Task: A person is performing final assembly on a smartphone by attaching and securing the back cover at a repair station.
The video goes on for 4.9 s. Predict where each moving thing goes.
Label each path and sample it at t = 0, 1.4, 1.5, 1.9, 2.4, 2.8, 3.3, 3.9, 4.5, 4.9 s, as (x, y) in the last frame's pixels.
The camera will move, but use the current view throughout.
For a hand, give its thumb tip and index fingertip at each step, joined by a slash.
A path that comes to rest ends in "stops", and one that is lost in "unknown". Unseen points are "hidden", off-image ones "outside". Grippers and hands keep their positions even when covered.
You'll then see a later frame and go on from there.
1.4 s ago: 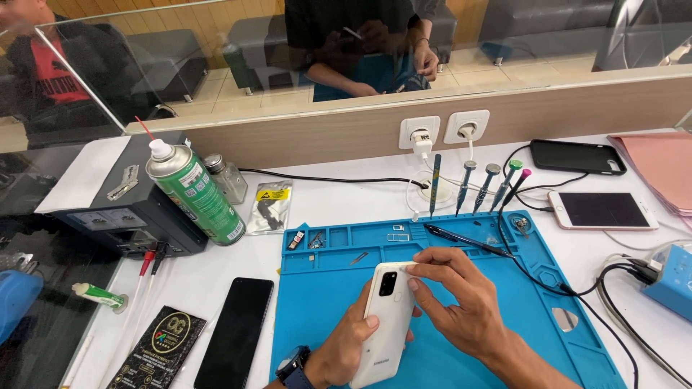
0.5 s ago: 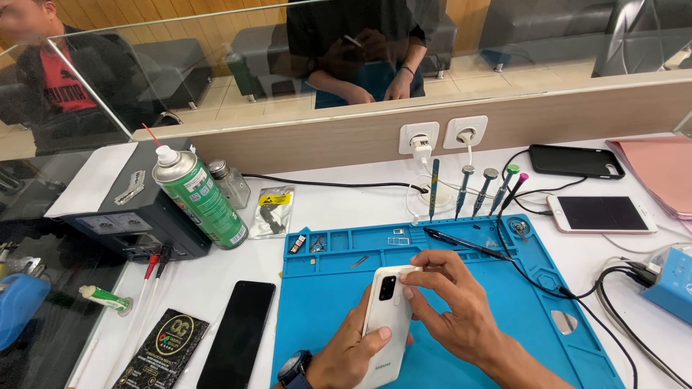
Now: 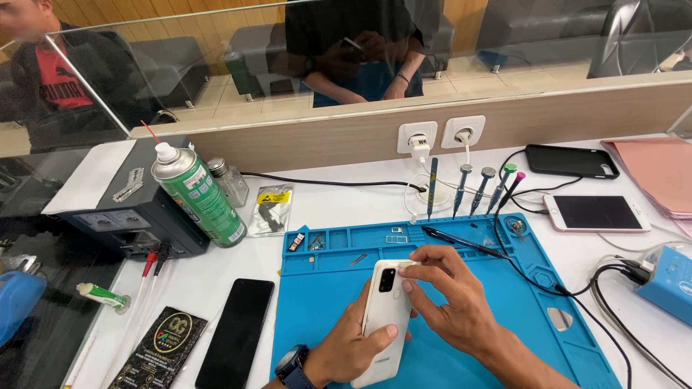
white Samsung smartphone: (385, 322) (373, 300) (374, 299) (374, 299) (376, 300) (374, 300) (376, 299) (379, 302) (386, 299) (385, 298)
black pen: (464, 241) (464, 241) (464, 241) (464, 241) (464, 241) (464, 241) (464, 241) (464, 241) (462, 239) (480, 225)
left hand: (397, 322)/(401, 271) (373, 317)/(370, 283) (373, 316)/(366, 288) (373, 317)/(367, 283) (374, 316)/(367, 295) (374, 317)/(373, 286) (374, 314)/(374, 283) (376, 317)/(376, 286) (375, 309)/(376, 289) (374, 304)/(374, 288)
right hand: (410, 287)/(403, 272) (416, 313)/(426, 297) (416, 313)/(426, 296) (414, 311)/(409, 279) (409, 310)/(402, 283) (410, 309)/(400, 281) unknown

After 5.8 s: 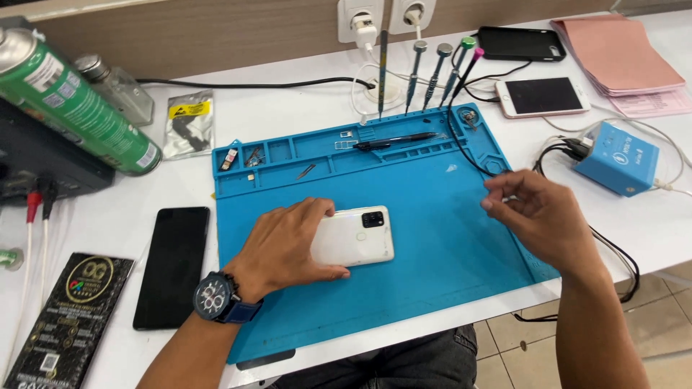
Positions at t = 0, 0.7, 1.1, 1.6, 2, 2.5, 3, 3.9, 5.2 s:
white Samsung smartphone: (337, 239) (357, 241) (352, 244) (344, 254) (329, 237) (330, 245) (336, 254) (315, 261) (324, 270)
thin rounded metal pry tool: hidden (508, 195) (509, 199) (410, 252) (381, 246) (376, 246) (394, 246) (391, 251) (363, 259)
left hand: (345, 277)/(331, 214) (348, 268)/(345, 217) (342, 267)/(339, 222) (323, 260)/(326, 245) (325, 242)/(312, 222) (334, 248)/(323, 226) (317, 239)/(313, 223) (328, 249)/(346, 223) (354, 275)/(357, 259)
right hand: (483, 207)/(484, 188) (510, 207)/(518, 191) (506, 209)/(514, 199) (421, 261)/(422, 240) (382, 253)/(386, 242) (379, 255)/(381, 243) (390, 253)/(394, 239) (395, 257)/(397, 245) (375, 270)/(383, 274)

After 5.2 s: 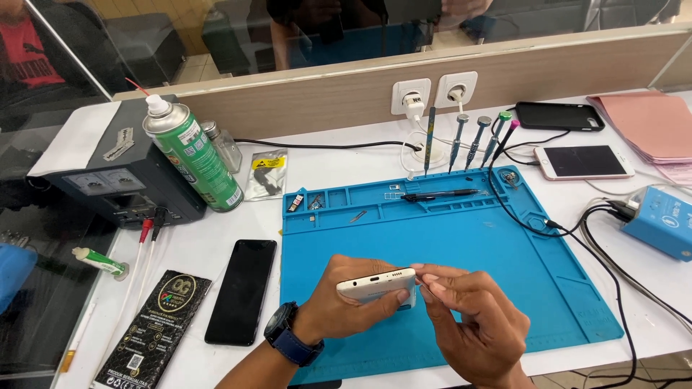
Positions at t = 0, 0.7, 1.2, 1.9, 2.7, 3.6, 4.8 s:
white Samsung smartphone: (381, 290) (381, 297) (390, 292) (390, 291) (393, 300) (415, 314) (415, 282)
thin rounded metal pry tool: (417, 277) (427, 288) (442, 276) (429, 280) (428, 291) (458, 300) (446, 274)
left hand: (407, 295)/(410, 283) (409, 309)/(417, 290) (414, 304)/(379, 279) (416, 299)/(404, 279) (415, 307)/(411, 288) (448, 299)/(437, 299) (437, 280)/(436, 271)
right hand: (427, 291)/(434, 295) (433, 296)/(448, 304) (436, 286)/(442, 278) (427, 291)/(438, 290) (425, 304)/(433, 302) (448, 306)/(459, 312) (445, 283)/(451, 284)

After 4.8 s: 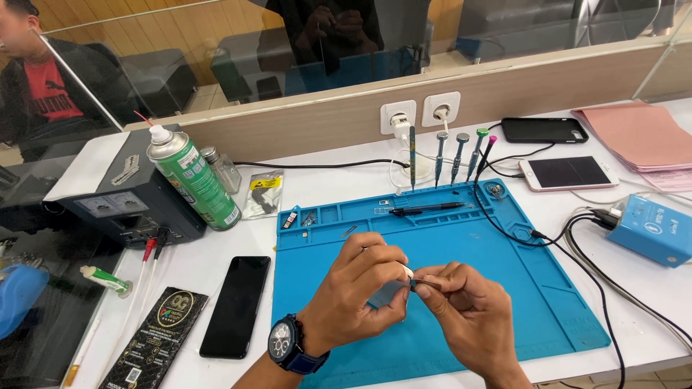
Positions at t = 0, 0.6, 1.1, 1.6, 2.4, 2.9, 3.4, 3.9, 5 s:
white Samsung smartphone: (387, 290) (385, 288) (388, 285) (386, 280) (391, 283) (390, 284) (384, 271) (385, 276) (365, 245)
thin rounded metal pry tool: (423, 283) (418, 286) (411, 285) (417, 294) (418, 296) (421, 288) (423, 267) (425, 266) (415, 227)
left hand: (408, 287)/(405, 278) (405, 287)/(406, 277) (392, 282)/(399, 281) (408, 282)/(398, 284) (406, 294)/(403, 280) (416, 288)/(406, 278) (417, 300)/(374, 225) (412, 295)/(367, 248) (375, 272)/(353, 220)
right hand: (421, 292)/(427, 292) (416, 294)/(424, 297) (413, 297)/(419, 300) (411, 301)/(420, 306) (417, 302)/(425, 308) (414, 290)/(420, 292) (421, 278)/(427, 273) (418, 273)/(424, 270) (404, 231)/(416, 251)

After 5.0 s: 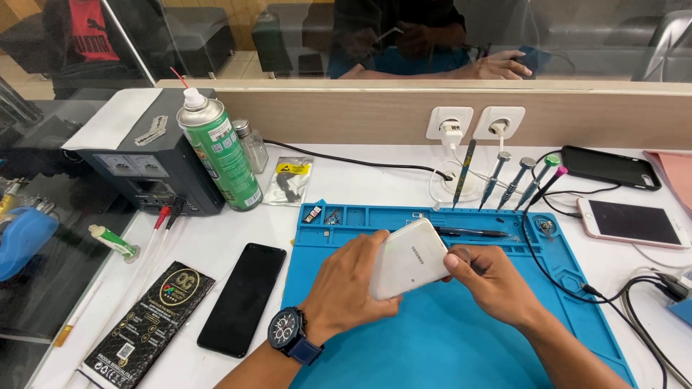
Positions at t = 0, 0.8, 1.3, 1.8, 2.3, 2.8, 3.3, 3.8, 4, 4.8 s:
white Samsung smartphone: (395, 265) (393, 272) (394, 269) (399, 271) (398, 272) (406, 280) (398, 284) (392, 274) (391, 278) (386, 291)
thin rounded metal pry tool: (456, 256) (457, 267) (458, 274) (451, 263) (448, 262) (449, 266) (451, 269) (447, 263) (446, 264) hidden
left hand: (400, 297)/(387, 234) (385, 302)/(390, 239) (390, 294)/(393, 235) (398, 298)/(396, 240) (395, 297)/(393, 242) (409, 313)/(400, 250) (404, 309)/(402, 254) (400, 305)/(395, 247) (398, 306)/(399, 251) (391, 310)/(407, 265)
right hand: (443, 259)/(451, 282) (445, 268)/(448, 304) (474, 253)/(469, 303) (454, 258)/(467, 288) (453, 263)/(456, 278) (446, 264)/(453, 287) (451, 262)/(455, 287) (449, 252)/(448, 280) (449, 251)/(448, 280) (445, 266)/(452, 294)

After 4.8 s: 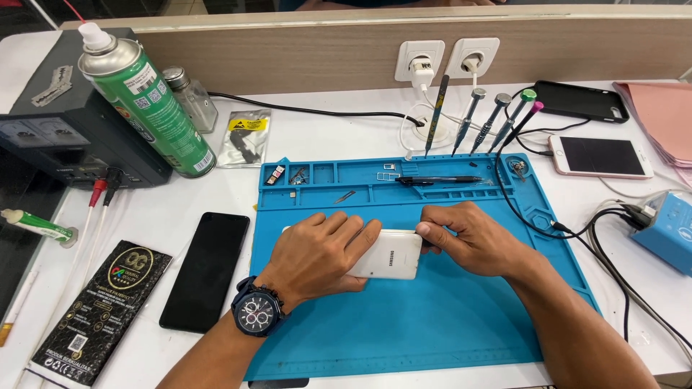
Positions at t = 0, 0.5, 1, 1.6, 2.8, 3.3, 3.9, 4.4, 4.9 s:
white Samsung smartphone: (359, 253) (363, 256) (364, 258) (363, 256) (367, 255) (376, 249) (413, 276) (377, 253) (394, 253)
thin rounded metal pry tool: hidden hidden hidden hidden (419, 225) (425, 216) (427, 235) (364, 201) (348, 225)
left hand: (365, 271)/(379, 224) (372, 274)/(387, 225) (377, 280)/(379, 230) (377, 277)/(378, 228) (381, 280)/(376, 228) (395, 278)/(381, 217) (424, 298)/(406, 231) (418, 280)/(357, 212) (380, 256)/(344, 210)
right hand: (419, 221)/(427, 250) (417, 224)/(426, 247) (418, 233)/(428, 242) (410, 228)/(423, 242) (423, 228)/(433, 246) (429, 225)/(424, 221) (454, 271)/(419, 236) (418, 275)/(431, 247) (431, 242)/(438, 224)

